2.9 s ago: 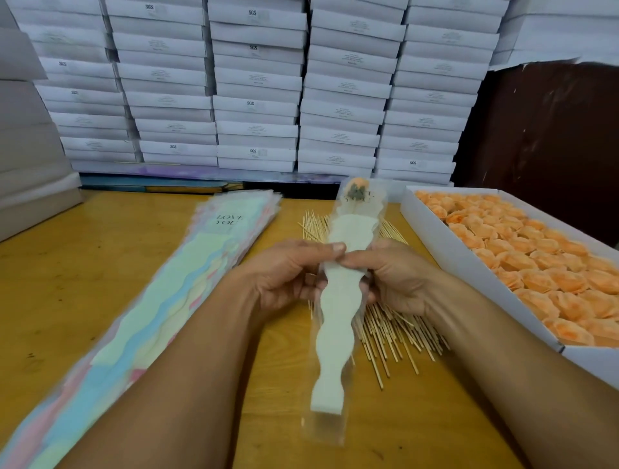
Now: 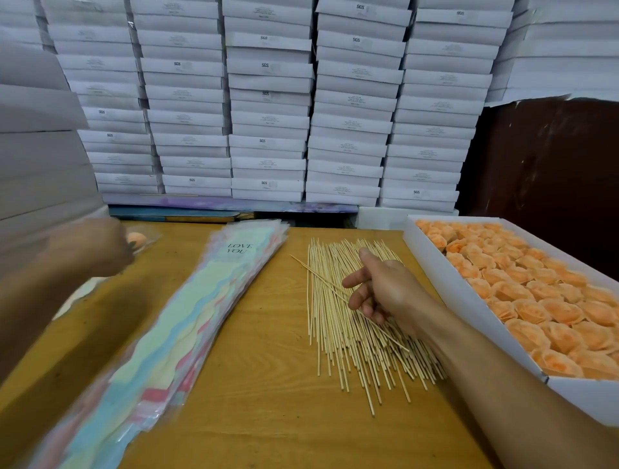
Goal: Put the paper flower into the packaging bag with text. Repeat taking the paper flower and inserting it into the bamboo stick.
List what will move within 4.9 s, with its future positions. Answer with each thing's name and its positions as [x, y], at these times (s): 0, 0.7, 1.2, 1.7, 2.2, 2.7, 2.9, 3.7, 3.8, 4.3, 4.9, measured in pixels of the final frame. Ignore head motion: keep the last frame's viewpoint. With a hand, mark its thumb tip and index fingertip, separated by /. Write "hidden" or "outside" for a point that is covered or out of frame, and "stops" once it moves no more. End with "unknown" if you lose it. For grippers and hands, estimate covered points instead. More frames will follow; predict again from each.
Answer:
orange paper flower head: hidden hidden hidden hidden hidden hidden hidden [386, 260] [364, 268] [338, 259] [334, 257]
left hand: [126, 252]/[111, 249] [344, 273]/[336, 270] [348, 282]/[340, 276] [350, 285]/[341, 283] [351, 281]/[343, 282] [352, 283]/[345, 284] [352, 284]/[345, 284] [389, 274]/[366, 256] [385, 276]/[370, 263] [348, 259]/[341, 266] [346, 257]/[338, 263]
right hand: [361, 248]/[345, 285] [362, 249]/[349, 275] [347, 275]/[348, 292] [356, 272]/[360, 279] [450, 252]/[452, 240] [441, 268]/[449, 255] [443, 260]/[454, 253] [377, 243]/[378, 252] [360, 254]/[366, 259] [369, 260]/[378, 273] [357, 270]/[374, 269]

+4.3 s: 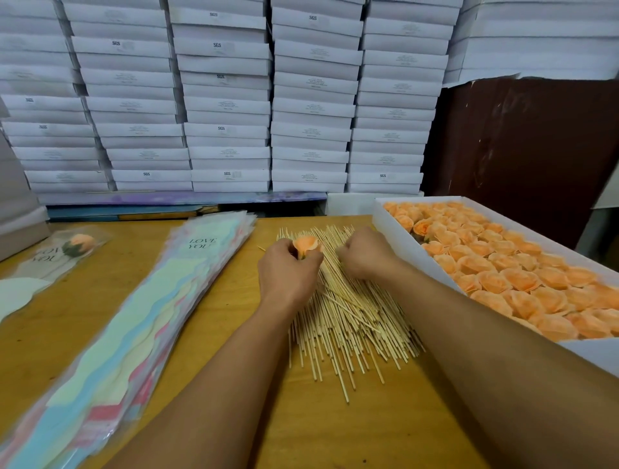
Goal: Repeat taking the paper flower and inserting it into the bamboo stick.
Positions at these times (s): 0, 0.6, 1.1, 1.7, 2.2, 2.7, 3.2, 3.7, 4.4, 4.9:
orange paper flower head: [306, 246] [301, 244] [300, 243] [296, 243] [290, 239] [293, 234] [296, 234] [299, 234] [299, 236] [300, 243]
thin bamboo stick: hidden hidden [372, 325] [365, 349] [361, 361] [363, 350] [365, 350] [364, 349] [364, 351] [364, 357]
left hand: [317, 245]/[310, 253] [313, 244]/[306, 251] [310, 242]/[307, 251] [306, 244]/[306, 254] [297, 234]/[303, 251] [294, 227]/[307, 240] [296, 227]/[307, 239] [298, 226]/[309, 237] [301, 229]/[310, 242] [304, 240]/[310, 248]
right hand: [339, 245]/[348, 258] [327, 256]/[344, 253] [346, 281]/[335, 280] [333, 284]/[324, 280] [327, 271]/[320, 286] [319, 271]/[312, 288] [317, 267]/[309, 284] [316, 267]/[308, 284] [318, 269]/[309, 287] [315, 276]/[308, 292]

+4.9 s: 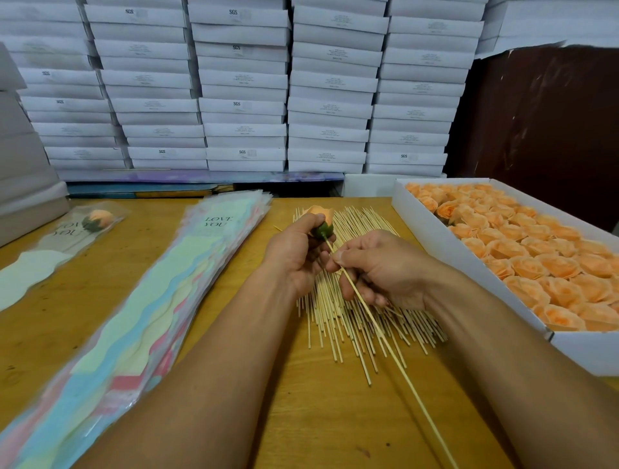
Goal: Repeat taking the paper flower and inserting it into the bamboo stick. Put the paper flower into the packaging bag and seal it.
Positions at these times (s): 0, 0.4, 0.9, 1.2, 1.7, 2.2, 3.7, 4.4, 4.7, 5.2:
orange paper flower head: [319, 221] [318, 227] [304, 228] [314, 224] [321, 219] [320, 218] [316, 221] [321, 210] [336, 197] [332, 206]
thin bamboo stick: [385, 340] [375, 346] [388, 333] [387, 321] [376, 316] [375, 320] [374, 322] [369, 319] [361, 312] [375, 318]
clear LOVE YOU bag with pale green wavy insert: [158, 277] [158, 277] [158, 277] [158, 277] [158, 277] [158, 277] [222, 271] [277, 391] [286, 407] [353, 386]
left hand: [324, 219]/[329, 227] [321, 228]/[328, 234] [312, 223]/[316, 235] [290, 217]/[308, 240] [266, 234]/[271, 231] [229, 222]/[195, 207] [236, 232]/[234, 221] [310, 252]/[297, 259] [335, 270]/[322, 279] [348, 259]/[330, 268]
right hand: [336, 256]/[328, 272] [331, 262]/[325, 278] [333, 263]/[327, 279] [337, 256]/[331, 269] [340, 253]/[333, 265] [340, 254]/[333, 267] [337, 255]/[332, 268] [338, 251]/[334, 262] [343, 244]/[335, 252] [346, 251]/[343, 262]

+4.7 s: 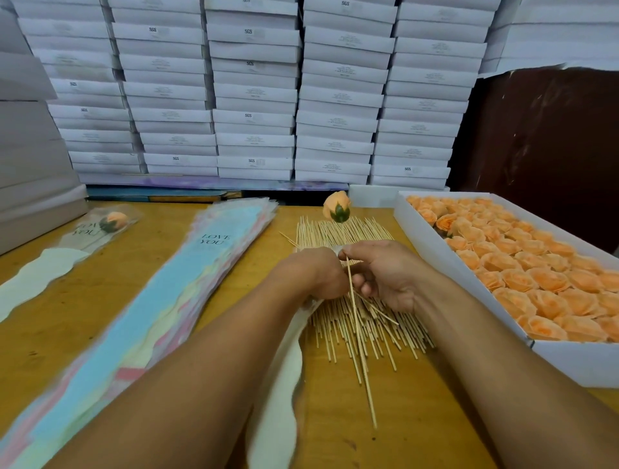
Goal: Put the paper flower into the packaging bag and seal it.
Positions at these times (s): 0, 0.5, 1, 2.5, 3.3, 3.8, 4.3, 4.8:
orange paper flower head: [337, 207] [333, 216] [325, 208] [336, 205] [338, 180] [321, 181] [304, 189] [311, 207]
thin bamboo stick: [357, 317] [370, 323] [367, 321] [351, 238] [333, 226] [318, 236] [312, 273] [321, 289]
clear LOVE YOU bag with pale green wavy insert: [278, 387] [335, 370] [327, 356] [245, 365] [253, 352] [257, 351] [286, 351] [278, 343]
left hand: [334, 276]/[321, 284] [346, 266]/[328, 274] [298, 220]/[308, 235] [314, 279]/[327, 285] [312, 266]/[332, 277] [314, 259]/[330, 268] [311, 257]/[325, 257] [314, 259]/[328, 259]
right hand: [342, 252]/[334, 259] [345, 259]/[342, 269] [339, 250]/[334, 258] [339, 220]/[336, 219] [335, 204]/[331, 205] [318, 211]/[315, 214] [304, 229]/[302, 235] [323, 195]/[323, 225]

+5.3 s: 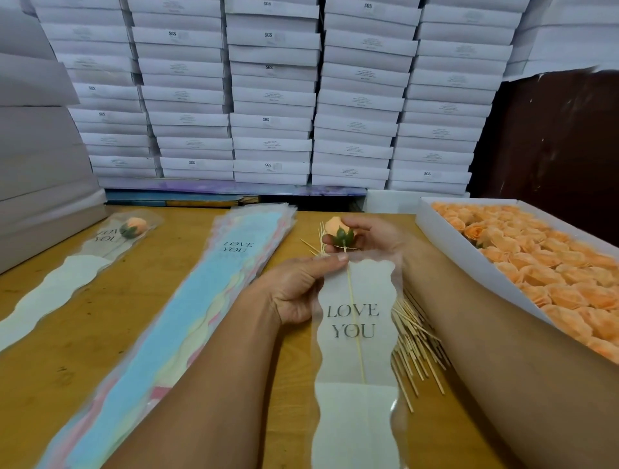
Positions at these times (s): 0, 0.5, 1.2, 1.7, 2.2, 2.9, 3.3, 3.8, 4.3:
orange paper flower head: [339, 231] [349, 245] [350, 264] [345, 284] [327, 269] [313, 259] [305, 255] [340, 236] [381, 222]
thin bamboo stick: [354, 314] [350, 328] [345, 347] [337, 363] [327, 318] [318, 304] [309, 296] [335, 260] hidden
clear LOVE YOU bag with pale green wavy insert: [356, 396] [352, 394] [341, 393] [322, 398] [328, 372] [328, 369] [323, 372] [336, 342] [347, 315]
left hand: [349, 265]/[361, 268] [350, 260]/[352, 269] [346, 247]/[360, 266] [347, 262]/[356, 263] [326, 259]/[327, 250] [303, 246]/[298, 239] [295, 248]/[294, 241] [317, 219]/[353, 253] [357, 261]/[357, 282]
right hand: [338, 223]/[330, 235] [347, 237]/[345, 247] [356, 221]/[346, 250] [359, 206]/[342, 265] [350, 240]/[362, 270] [333, 359]/[339, 377] [337, 394]/[331, 406] [334, 324]/[332, 340] [351, 287]/[352, 305]

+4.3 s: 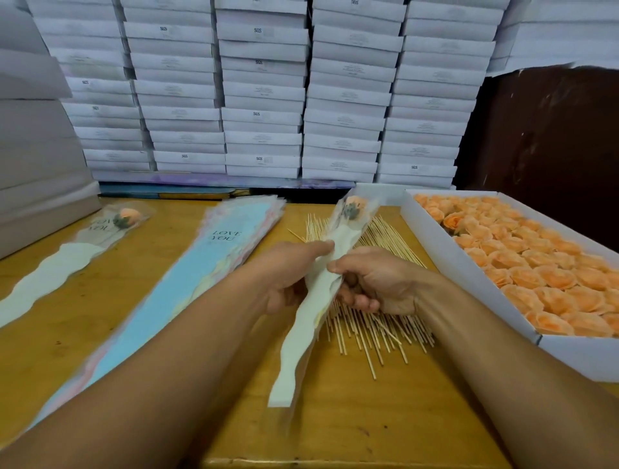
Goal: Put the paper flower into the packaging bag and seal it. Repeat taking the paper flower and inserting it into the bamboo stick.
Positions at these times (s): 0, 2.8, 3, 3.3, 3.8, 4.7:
orange paper flower head: [353, 208] hidden hidden [158, 213] stops
clear LOVE YOU bag with pale green wavy insert: [319, 292] hidden hidden [104, 274] [107, 269] [107, 269]
right hand: [328, 269]/[328, 286] [324, 257]/[320, 273] [323, 257]/[319, 272] [323, 257]/[320, 271] [322, 259]/[319, 273] [400, 211]/[389, 208]

